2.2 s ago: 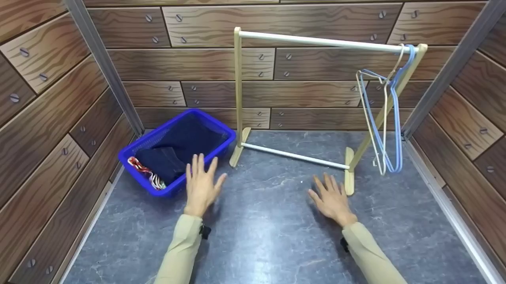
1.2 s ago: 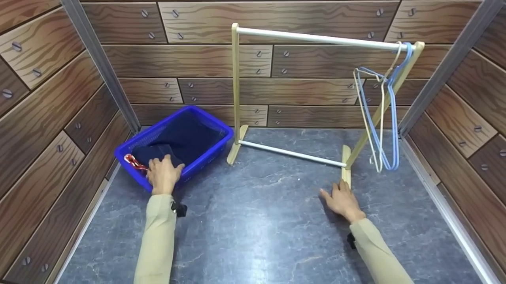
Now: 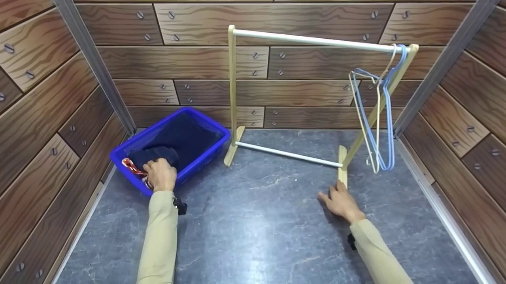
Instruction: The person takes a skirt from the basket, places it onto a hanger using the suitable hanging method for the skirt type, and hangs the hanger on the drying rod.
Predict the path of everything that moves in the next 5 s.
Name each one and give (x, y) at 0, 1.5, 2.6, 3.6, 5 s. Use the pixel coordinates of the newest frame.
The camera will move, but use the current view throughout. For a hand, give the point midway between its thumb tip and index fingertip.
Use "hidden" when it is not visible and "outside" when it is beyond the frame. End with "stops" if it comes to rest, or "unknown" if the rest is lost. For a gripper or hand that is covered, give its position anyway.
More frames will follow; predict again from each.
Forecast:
dark blue denim skirt: (176, 142) (174, 136) (214, 155) (221, 158) (242, 148)
left hand: (175, 169) (166, 144) (234, 143) (208, 158) (239, 136)
right hand: (331, 192) (305, 188) (268, 163) (258, 160) (283, 147)

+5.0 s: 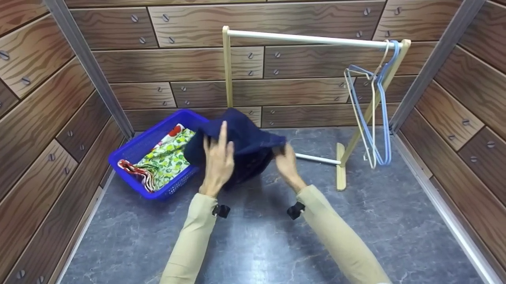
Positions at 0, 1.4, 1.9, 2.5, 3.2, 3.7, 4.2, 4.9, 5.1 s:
dark blue denim skirt: (240, 148) (285, 178) (278, 183) (285, 178) (286, 173) (284, 172) (284, 173) (280, 177) (278, 180)
left hand: (237, 136) (261, 186) (252, 188) (236, 175) (252, 134) (245, 172) (235, 174) (230, 177) (231, 185)
right hand: (281, 146) (335, 150) (318, 173) (332, 157) (338, 150) (337, 155) (334, 157) (333, 164) (335, 167)

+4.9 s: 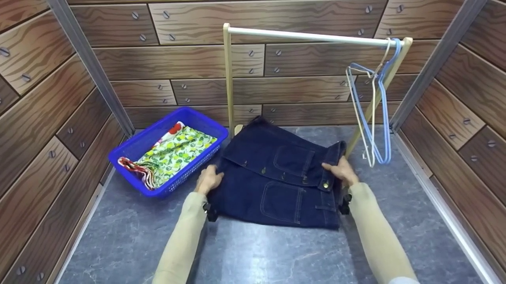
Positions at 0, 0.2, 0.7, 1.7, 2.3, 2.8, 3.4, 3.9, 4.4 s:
left hand: (230, 175) (231, 183) (228, 183) (244, 185) (253, 194) (263, 200) unknown
right hand: (333, 162) (335, 166) (334, 169) (339, 171) (342, 171) (343, 172) (367, 154) (394, 137) (394, 126)

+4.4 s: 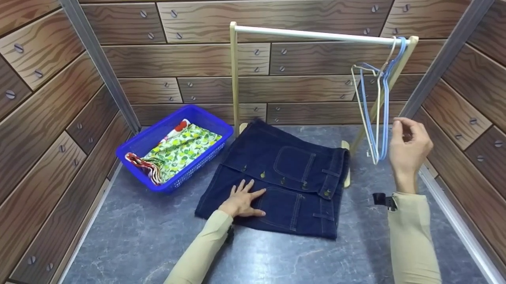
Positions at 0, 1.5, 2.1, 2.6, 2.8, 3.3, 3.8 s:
cream clothes hanger: (373, 103) (370, 102) (368, 99) (362, 93) (359, 94) (349, 105) (341, 123)
right hand: (399, 124) (380, 121) (375, 115) (368, 117) (364, 120) (348, 135) (341, 146)

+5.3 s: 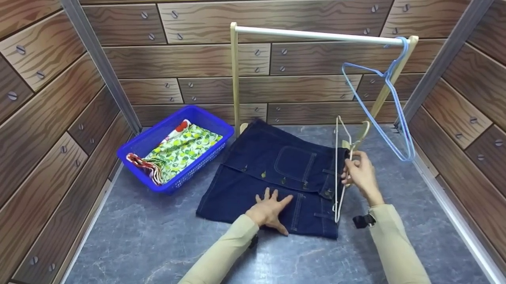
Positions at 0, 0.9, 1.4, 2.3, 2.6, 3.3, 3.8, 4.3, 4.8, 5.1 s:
dark blue denim skirt: (277, 179) (277, 179) (277, 178) (273, 174) (271, 173) (271, 173) (271, 173) (271, 173) (266, 168) (264, 168)
cream clothes hanger: (345, 162) (352, 165) (353, 165) (357, 168) (357, 174) (355, 176) (349, 174) (350, 170) (351, 172) (349, 175)
left hand: (297, 216) (314, 223) (324, 225) (317, 193) (308, 184) (311, 185) (320, 198) (318, 193) (289, 173) (284, 168)
right hand: (352, 159) (359, 158) (360, 158) (365, 148) (362, 160) (360, 160) (360, 160) (360, 160) (360, 156) (356, 161)

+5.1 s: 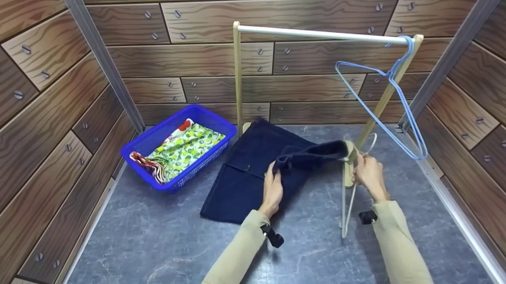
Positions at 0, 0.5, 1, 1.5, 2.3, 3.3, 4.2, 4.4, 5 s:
dark blue denim skirt: (266, 168) (273, 173) (275, 175) stops
cream clothes hanger: (352, 175) (337, 175) (338, 175) (333, 172) (326, 174) (316, 172) (317, 175) (314, 176) (307, 178)
left hand: (286, 168) (317, 188) (328, 206) (329, 214) (330, 209) (321, 191) (323, 187) (317, 174) (312, 166)
right hand: (359, 161) (346, 163) (346, 162) (342, 158) (337, 175) (331, 184) (331, 171) stops

